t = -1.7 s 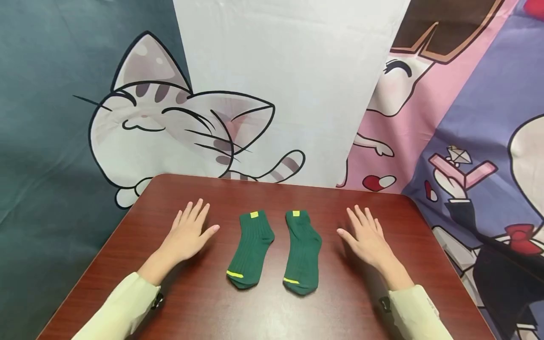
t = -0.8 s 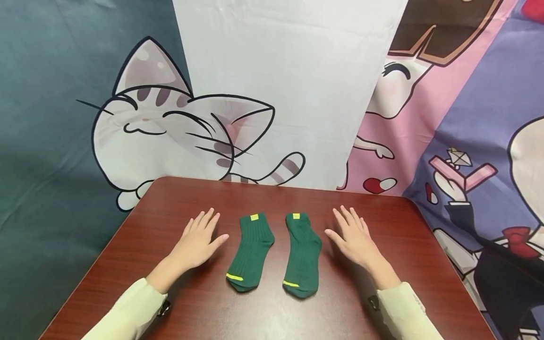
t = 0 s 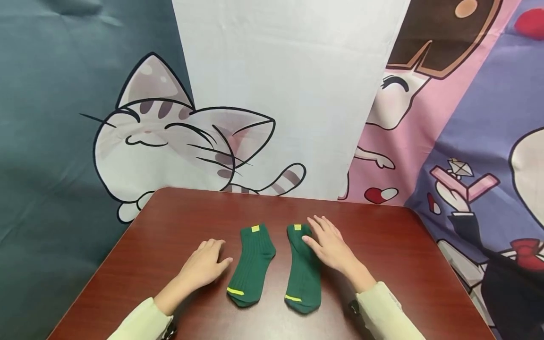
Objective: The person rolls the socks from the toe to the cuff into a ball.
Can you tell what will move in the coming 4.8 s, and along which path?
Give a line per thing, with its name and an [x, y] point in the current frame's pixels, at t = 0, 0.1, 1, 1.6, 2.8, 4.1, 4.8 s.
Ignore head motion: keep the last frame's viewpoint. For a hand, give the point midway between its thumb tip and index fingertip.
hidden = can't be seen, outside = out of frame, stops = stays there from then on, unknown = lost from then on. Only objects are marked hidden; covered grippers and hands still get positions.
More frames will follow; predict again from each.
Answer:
green sock with yellow tag: [253, 264] [253, 264] [253, 264] [253, 264] [253, 265] [267, 252] [281, 248]
left hand: [225, 253] [227, 255] [233, 267] [236, 273] [239, 283] [253, 277] [270, 274]
right hand: [305, 230] [303, 229] [280, 226] [270, 229] [261, 236] [273, 222] [284, 217]

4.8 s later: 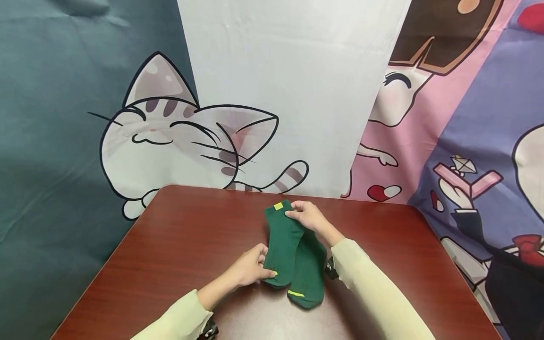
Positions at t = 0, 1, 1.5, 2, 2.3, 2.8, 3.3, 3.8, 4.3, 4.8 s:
green sock with yellow tag: [283, 244] [298, 247] [303, 250] [308, 257] [308, 260] stops
left hand: [272, 269] [288, 272] [294, 273] [299, 277] [300, 280] [301, 286] [304, 282] [296, 305] stops
right hand: [286, 214] [300, 219] [306, 221] [310, 228] [311, 232] [313, 235] [313, 234] [313, 241] [308, 287] [307, 308]

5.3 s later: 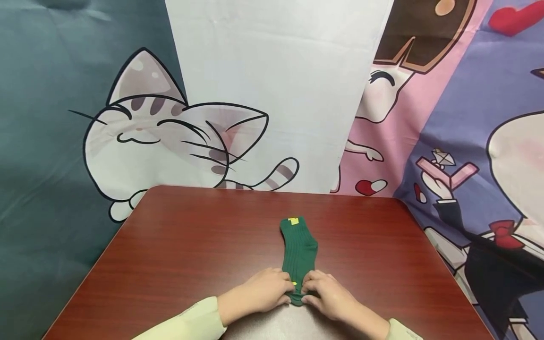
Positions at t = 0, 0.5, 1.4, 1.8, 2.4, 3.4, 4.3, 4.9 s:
left hand: [292, 302] [290, 298] [289, 292] [288, 291] [290, 295] [291, 300] [293, 294] [291, 287]
right hand: [301, 302] [301, 293] [302, 290] [303, 292] [303, 291] [302, 299] [301, 294] [304, 289]

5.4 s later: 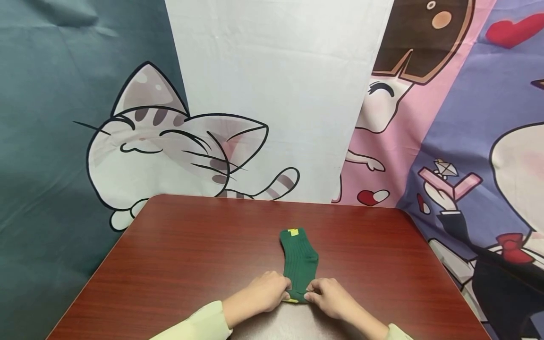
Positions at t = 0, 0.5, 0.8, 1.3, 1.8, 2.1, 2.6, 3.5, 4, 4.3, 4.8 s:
green sock with yellow tag: [298, 297] [297, 297] [298, 297] [299, 297] [298, 297] [298, 296] [299, 291] [299, 286] stops
left hand: [289, 299] [289, 298] [289, 298] [288, 309] [290, 305] [288, 304] [288, 298] [289, 289] [288, 288] [289, 294] [288, 288]
right hand: [305, 300] [305, 300] [305, 299] [302, 307] [302, 305] [303, 302] [303, 297] [305, 286] [305, 288] [303, 290] [305, 295]

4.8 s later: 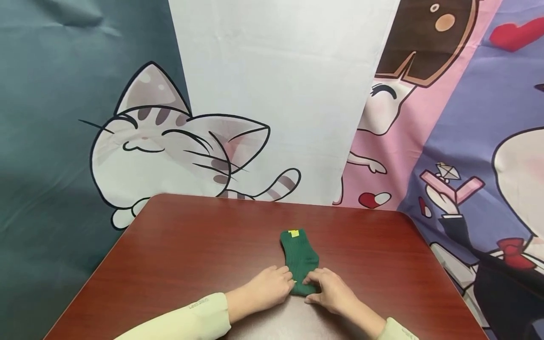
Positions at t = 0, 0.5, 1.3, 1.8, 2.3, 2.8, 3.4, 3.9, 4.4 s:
green sock with yellow tag: [301, 288] [298, 283] [298, 281] [297, 280] [300, 280] [300, 278] stops
left hand: [288, 290] [285, 288] [290, 281] [290, 279] [296, 284] [295, 283] [293, 278] stops
right hand: [304, 297] [304, 288] [305, 282] [305, 281] [307, 285] [308, 282] [308, 279] [307, 284] [308, 279]

